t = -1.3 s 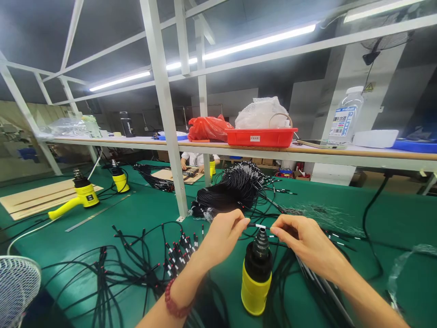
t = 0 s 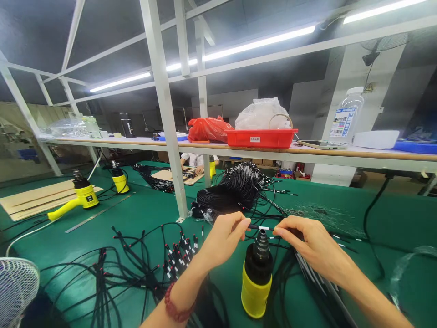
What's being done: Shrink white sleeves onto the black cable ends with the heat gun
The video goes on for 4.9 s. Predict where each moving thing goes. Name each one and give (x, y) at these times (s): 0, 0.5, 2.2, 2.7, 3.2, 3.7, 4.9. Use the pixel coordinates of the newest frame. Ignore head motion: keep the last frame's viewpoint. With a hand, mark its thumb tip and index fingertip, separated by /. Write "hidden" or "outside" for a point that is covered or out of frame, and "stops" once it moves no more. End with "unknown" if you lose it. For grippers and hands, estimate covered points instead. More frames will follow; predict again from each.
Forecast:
black cable with white sleeve: hidden hidden (252, 273) (264, 258) (265, 250) (264, 230) (264, 228)
left hand: (251, 219)/(249, 235) (252, 221)/(251, 229) (249, 282)/(242, 282) (256, 263)/(247, 272) (247, 249)/(242, 259) (248, 220)/(242, 241) (251, 223)/(247, 234)

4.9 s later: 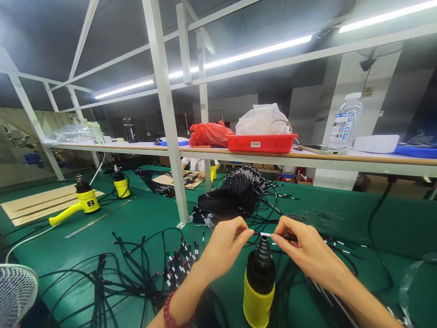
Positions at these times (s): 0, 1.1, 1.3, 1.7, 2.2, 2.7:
left hand: (253, 229)/(248, 241) (252, 228)/(250, 239) (250, 225)/(250, 245) (250, 228)/(249, 237) (251, 229)/(253, 231) (253, 227)/(252, 235)

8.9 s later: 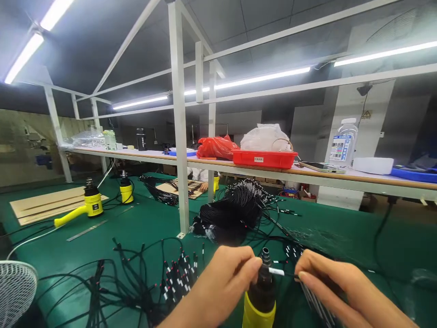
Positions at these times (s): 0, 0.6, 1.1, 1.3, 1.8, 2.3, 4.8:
black cable with white sleeve: (277, 272) (266, 249) (265, 247) (265, 247) (266, 246) (269, 246) hidden
left hand: (260, 259)/(254, 288) (253, 234)/(248, 256) (256, 236)/(250, 251) (255, 237)/(250, 250) (255, 234)/(251, 253) (258, 241)/(256, 249) unknown
right hand: (298, 273)/(307, 294) (278, 247)/(289, 265) (276, 247)/(286, 262) (278, 247)/(285, 261) (280, 246)/(284, 263) (281, 246)/(285, 259) (342, 275)/(335, 276)

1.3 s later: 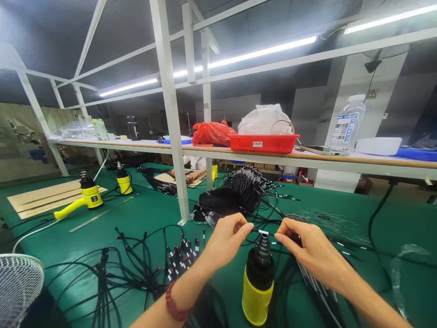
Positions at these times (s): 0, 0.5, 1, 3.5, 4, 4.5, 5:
black cable with white sleeve: hidden hidden hidden (340, 260) (343, 261) (364, 226) (282, 250)
right hand: (276, 232)/(283, 245) (278, 231)/(282, 247) (279, 231)/(283, 243) (337, 254)/(330, 255) (338, 258)/(334, 266) (362, 236)/(343, 232) (293, 267)/(285, 266)

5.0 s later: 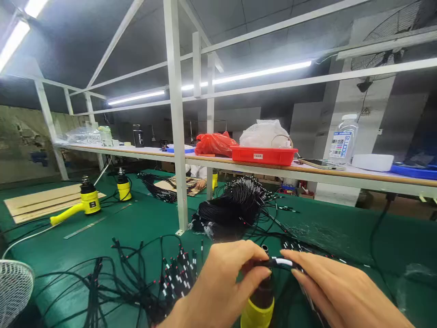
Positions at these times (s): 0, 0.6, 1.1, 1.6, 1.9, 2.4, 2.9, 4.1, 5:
black cable with white sleeve: (283, 262) (272, 244) (268, 242) stops
left hand: (266, 270)/(269, 265) (261, 246)/(264, 246) (257, 241)/(261, 241) (256, 242)/(262, 244) (255, 242)/(260, 246) (260, 252)/(261, 239) (256, 243)/(260, 240) (257, 245)/(255, 245) (257, 242)/(256, 244)
right hand: (294, 280)/(286, 279) (284, 246)/(287, 259) (279, 243)/(282, 254) (281, 245)/(282, 256) (279, 244)/(281, 256) (277, 241)/(288, 260) (277, 242)/(284, 258) (277, 242)/(283, 259) (279, 243)/(289, 263)

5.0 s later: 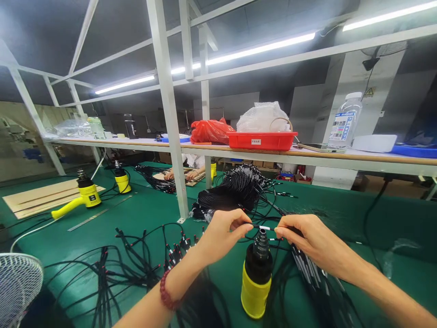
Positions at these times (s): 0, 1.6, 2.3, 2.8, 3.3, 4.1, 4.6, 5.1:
black cable with white sleeve: hidden (312, 206) (340, 266) (343, 251) (323, 204) (265, 226) stops
right hand: (276, 226)/(285, 244) (318, 214)/(320, 225) (340, 261)/(343, 267) (344, 247)/(345, 254) (355, 219)/(361, 226) (283, 230)/(278, 235) (279, 226)/(283, 239) (279, 226)/(284, 238)

